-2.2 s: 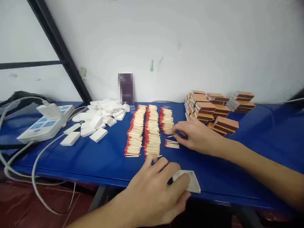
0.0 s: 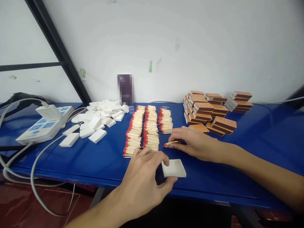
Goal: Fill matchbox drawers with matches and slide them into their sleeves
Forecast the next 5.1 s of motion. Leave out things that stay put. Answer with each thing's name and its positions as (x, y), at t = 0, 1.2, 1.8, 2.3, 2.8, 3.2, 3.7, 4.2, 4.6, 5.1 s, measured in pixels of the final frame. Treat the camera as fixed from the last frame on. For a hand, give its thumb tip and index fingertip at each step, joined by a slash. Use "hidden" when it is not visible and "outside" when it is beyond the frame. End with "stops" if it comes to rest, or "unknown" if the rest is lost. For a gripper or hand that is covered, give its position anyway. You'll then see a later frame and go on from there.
bunch of red-tipped matches: (171, 144) (169, 171) (175, 171) (175, 170) (171, 167) hidden hidden hidden hidden hidden
few red-tipped matches: hidden (168, 146) (170, 148) (171, 149) (174, 148) (172, 162) hidden hidden hidden hidden
left hand: (171, 174)/(169, 167) (171, 174)/(172, 175) (176, 177)/(176, 167) (173, 176)/(179, 164) (170, 170)/(175, 150) (172, 173)/(174, 158) (173, 172)/(172, 173) (174, 175)/(179, 171) stops
right hand: (167, 145)/(171, 148) (178, 175)/(178, 184) (171, 148)/(175, 150) (175, 149)/(178, 150) (178, 150)/(181, 151) (174, 161)/(178, 164) (176, 135)/(174, 134) (171, 132)/(170, 135) (172, 135)/(173, 139) (171, 131)/(169, 134)

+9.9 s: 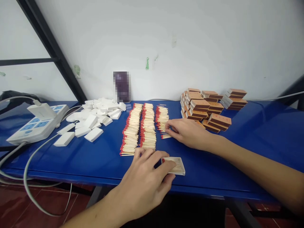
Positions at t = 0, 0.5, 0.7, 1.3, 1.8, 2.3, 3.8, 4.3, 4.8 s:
left hand: (171, 172)/(175, 169) (171, 172)/(175, 169) (172, 172)/(176, 169) (172, 173)/(175, 169) (172, 173)/(176, 170) (171, 173)/(175, 170) (172, 173)/(176, 169) (171, 173)/(176, 169) (170, 172)/(178, 157)
right hand: (168, 129)/(170, 133) (168, 130)/(170, 134) (168, 129)/(170, 133) (167, 131)/(165, 135) (170, 130)/(164, 131) (167, 137)/(159, 135) (169, 138)/(169, 140) (168, 138)/(164, 137) (168, 137)/(165, 140)

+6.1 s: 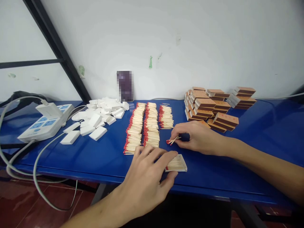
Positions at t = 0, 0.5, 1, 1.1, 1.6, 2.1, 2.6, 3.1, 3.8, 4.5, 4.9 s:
bunch of red-tipped matches: (173, 141) (176, 144) (173, 162) (173, 163) (174, 161) (174, 162) (174, 165) hidden hidden hidden hidden
few red-tipped matches: hidden (171, 141) (171, 141) (171, 141) (171, 141) (171, 141) (171, 141) (172, 143) (176, 150) (172, 160) hidden
left hand: (172, 169)/(179, 156) (170, 166)/(171, 139) (172, 169)/(174, 149) (172, 169)/(174, 147) (174, 169)/(175, 151) (173, 171)/(179, 154) (177, 174)/(180, 157) (176, 173)/(182, 161) (172, 169)/(175, 147) (172, 171)/(177, 153) (173, 171)/(177, 154)
right hand: (176, 139)/(173, 143) (180, 144)/(176, 146) (174, 164)/(170, 168) (174, 163)/(170, 169) (181, 156)/(180, 162) (182, 162)/(184, 165) (174, 164)/(186, 166) (174, 141)/(173, 144) (179, 153)/(184, 153) (176, 165)/(181, 166) (180, 166)/(186, 171)

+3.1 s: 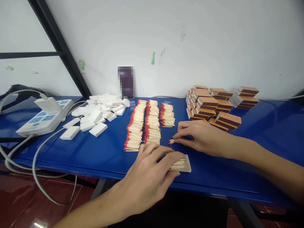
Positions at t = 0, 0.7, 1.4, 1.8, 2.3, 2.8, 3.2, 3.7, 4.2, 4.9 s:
white matchbox drawer: (180, 163) (174, 159) (175, 160) (175, 161) (176, 162) (177, 162) (180, 166) stops
few red-tipped matches: (173, 141) (177, 147) (173, 158) hidden hidden hidden hidden hidden hidden hidden
left hand: (176, 171)/(184, 159) (173, 167)/(177, 144) (173, 168)/(178, 150) (174, 169)/(179, 151) (173, 168)/(179, 149) (177, 168)/(178, 151) (183, 176)/(180, 156) (175, 173)/(185, 161) (177, 174)/(184, 160) (177, 175)/(182, 158)
right hand: (175, 139)/(174, 142) (180, 151)/(185, 151) (177, 163)/(181, 164) (180, 164)/(187, 169) (173, 166)/(177, 169) (175, 162)/(185, 163) (177, 164)/(189, 166) (178, 164)/(190, 162) (178, 163)/(185, 159) (182, 159)/(188, 157)

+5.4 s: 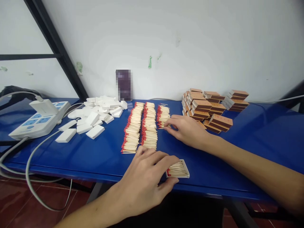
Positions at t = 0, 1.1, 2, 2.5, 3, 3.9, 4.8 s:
right hand: (166, 127)/(166, 129) (168, 128)/(167, 130) (170, 128)/(169, 131) (170, 128)/(166, 130) (169, 128)/(166, 131) (169, 131)/(171, 137) (168, 131)/(165, 130)

